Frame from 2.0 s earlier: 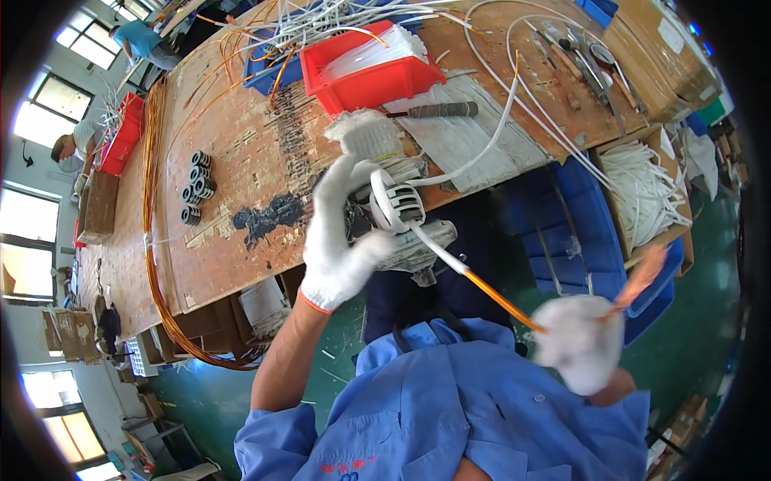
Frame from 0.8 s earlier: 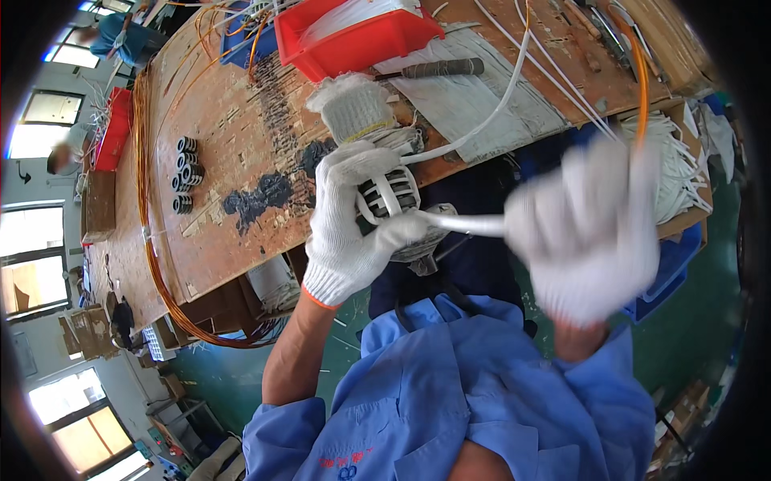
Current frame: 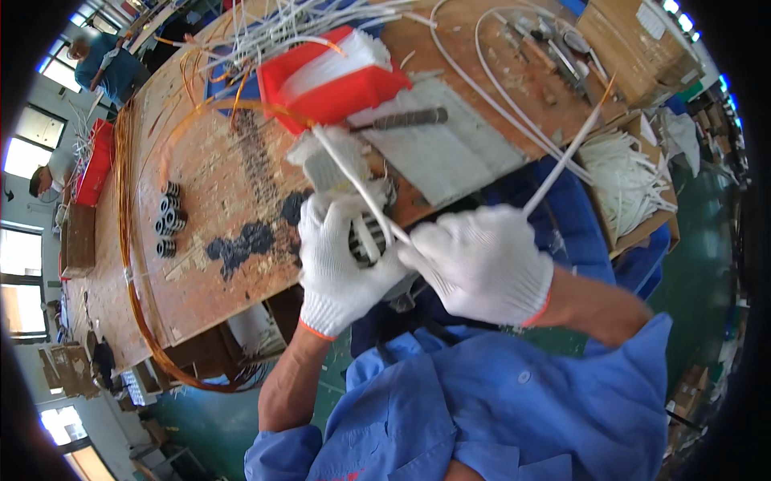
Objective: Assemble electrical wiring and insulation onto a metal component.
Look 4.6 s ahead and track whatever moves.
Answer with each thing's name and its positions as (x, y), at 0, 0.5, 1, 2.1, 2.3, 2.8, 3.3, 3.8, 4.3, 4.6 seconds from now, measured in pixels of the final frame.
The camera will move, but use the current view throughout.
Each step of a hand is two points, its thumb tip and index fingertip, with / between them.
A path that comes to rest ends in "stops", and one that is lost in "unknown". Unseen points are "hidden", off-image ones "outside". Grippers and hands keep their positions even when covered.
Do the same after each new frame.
dark ring core stack with white spacers: (369, 238) (386, 244) (392, 248) (365, 241) (365, 241) (365, 241) (365, 241) (365, 241) (365, 241) (372, 239)
white-sleeved copper wire: (388, 238) (399, 231) (402, 231) (391, 241) (393, 239) (403, 212) (417, 221) (414, 228) (386, 240) (385, 245)
white zip tie: hidden hidden (382, 52) (351, 231) (393, 207) (414, 184) (429, 199) (439, 210) (408, 182) (408, 182)
left hand: (394, 248)/(371, 203) (420, 255)/(385, 213) (422, 256)/(387, 207) (336, 239)/(340, 243) (367, 226)/(369, 227) (391, 231)/(392, 206) (424, 211)/(418, 197) (400, 211)/(399, 195) (389, 118)/(387, 156) (392, 253)/(373, 212)
right hand: (416, 245)/(440, 244) (385, 54)/(387, 51) (385, 42)/(385, 40) (414, 203)/(411, 201) (411, 185)/(420, 163) (414, 193)/(428, 162) (432, 209)/(435, 168) (460, 201)/(470, 177) (485, 230)/(455, 289) (447, 285)/(437, 279)

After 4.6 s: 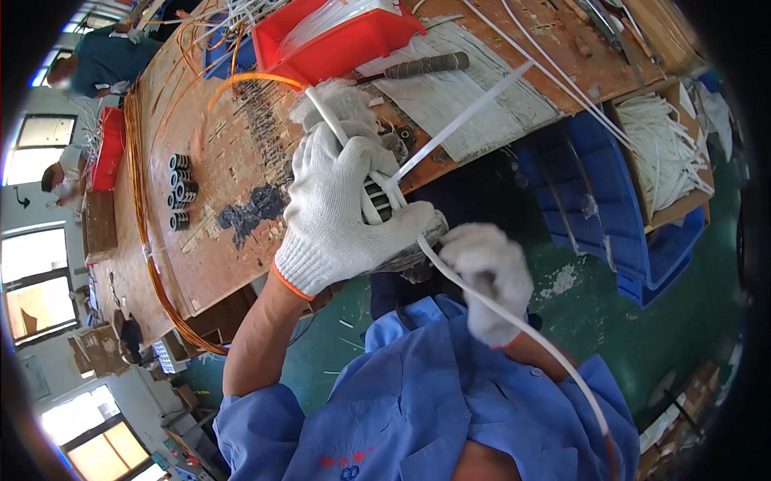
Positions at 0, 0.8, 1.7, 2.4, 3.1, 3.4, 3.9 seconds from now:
dark ring core stack with white spacers: (378, 200) (375, 199) (382, 205) (294, 297) (177, 198) outside hidden
white-sleeved copper wire: (398, 204) (403, 201) (421, 202) (302, 259) (200, 161) outside hidden
white zip tie: (460, 121) (419, 175) hidden hidden hidden hidden hidden
metal vise handle: (445, 255) (445, 255) (426, 256) (425, 263) (423, 271) stops
left hand: (404, 214)/(380, 168) (394, 232)/(380, 154) (369, 180)/(393, 174) (351, 322)/(291, 223) (213, 199)/(179, 174) outside (145, 76)/(158, 73)
right hand: (467, 253)/(456, 247) (484, 123)/(450, 140) (421, 251)/(417, 236) (340, 338)/(321, 250) unknown

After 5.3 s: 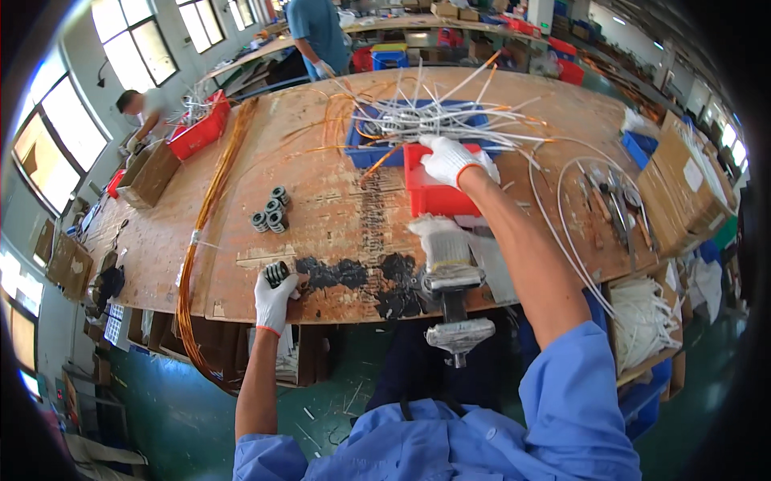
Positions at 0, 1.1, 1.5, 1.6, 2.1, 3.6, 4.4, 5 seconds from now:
dark ring core stack with white spacers: (277, 274) (462, 301) (457, 296) (459, 302) (451, 296) stops
white-sleeved copper wire: (534, 192) (534, 192) (534, 192) (534, 192) (534, 192) (534, 192) (581, 286) (369, 363)
metal vise handle: (459, 360) (456, 363) (482, 359) (467, 361) (440, 362) (456, 353) stops
left hand: (293, 275)/(286, 274) (451, 317)/(452, 284) (447, 307)/(454, 279) (447, 312)/(451, 285) (449, 316)/(443, 278) (396, 321)/(391, 271) (426, 227)/(448, 221) (316, 253)/(337, 258)
right hand: (424, 156)/(422, 141) (458, 361)/(459, 348) (509, 326)/(512, 307) (500, 335)/(502, 318) (451, 383)/(455, 358) (550, 285)/(554, 277) (548, 253)/(555, 244) (479, 422)/(480, 408)

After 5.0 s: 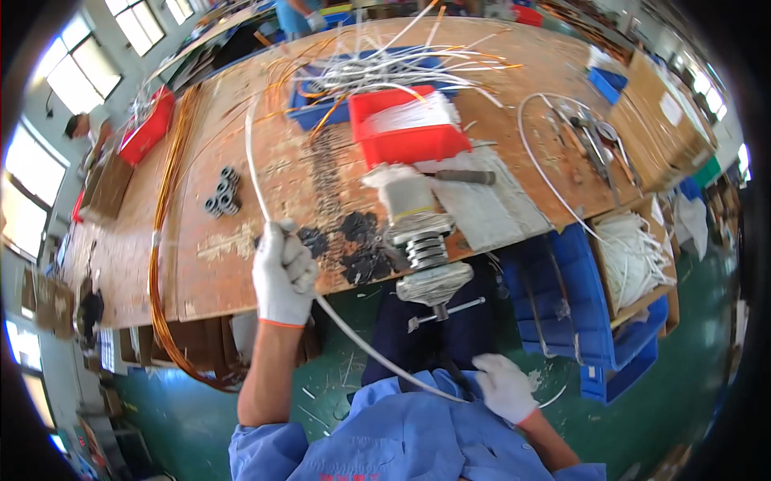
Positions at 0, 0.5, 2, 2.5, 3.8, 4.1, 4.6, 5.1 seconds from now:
white-sleeved copper wire: (349, 333) (360, 329) (351, 300) (479, 351) (424, 244) (421, 249) (451, 278) (415, 302)
left hand: (269, 223)/(293, 224) (292, 225)/(280, 207) (340, 225)/(345, 226) (391, 322)/(402, 307) (328, 230)/(340, 214) (387, 362)/(385, 347) (424, 292)/(419, 225) (438, 277)/(414, 225)
right hand: (478, 381)/(478, 366) (455, 393)/(451, 396) (354, 311)/(348, 315) (541, 349)/(530, 361) (470, 309)/(457, 323) (460, 306)/(447, 321) (446, 315)/(450, 315) (500, 388)/(497, 374)

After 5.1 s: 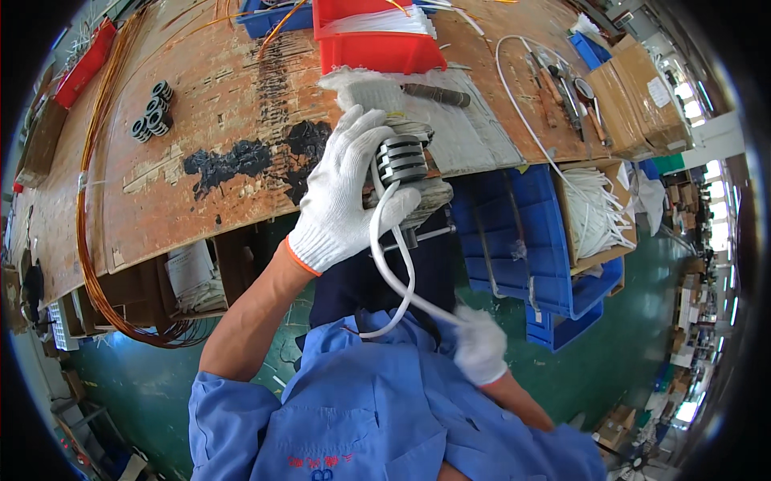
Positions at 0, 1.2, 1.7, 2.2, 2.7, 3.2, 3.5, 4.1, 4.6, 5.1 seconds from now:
white-sleeved copper wire: (376, 228) (251, 242) (239, 248) (370, 229) (417, 209) (404, 218) (414, 214) (416, 234) (355, 143) (304, 181)
left hand: (411, 198)/(387, 132) (417, 217)/(386, 146) (414, 214)/(385, 145) (401, 192)/(382, 132) (406, 201)/(390, 139) (373, 157)/(365, 119) (382, 152)/(392, 131) (427, 198)/(373, 119) (426, 206)/(373, 103) (427, 223)/(352, 92)

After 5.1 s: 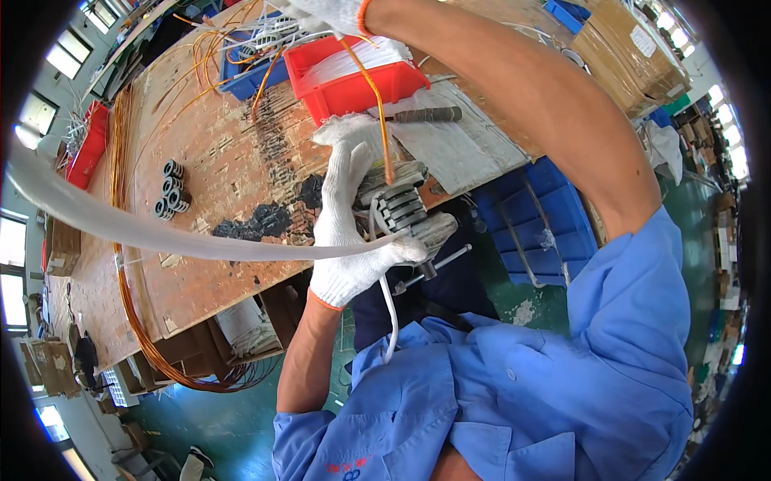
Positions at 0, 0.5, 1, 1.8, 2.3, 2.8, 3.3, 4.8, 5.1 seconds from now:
white-sleeved copper wire: (313, 253) (317, 243) (360, 199) (425, 239) (426, 257) (437, 238) (422, 272) (380, 266) (372, 277)
left hand: (427, 263)/(339, 148) (426, 244)/(393, 174) (412, 216)/(376, 163) (389, 215)/(381, 166) (383, 191)/(383, 162) (530, 301)/(508, 262) (504, 428)/(474, 395) (117, 131)/(208, 128) outside
right hand: outside (367, 142)/(387, 162) (466, 317)/(471, 318) (445, 367)/(435, 362) (499, 313)/(487, 342) unknown

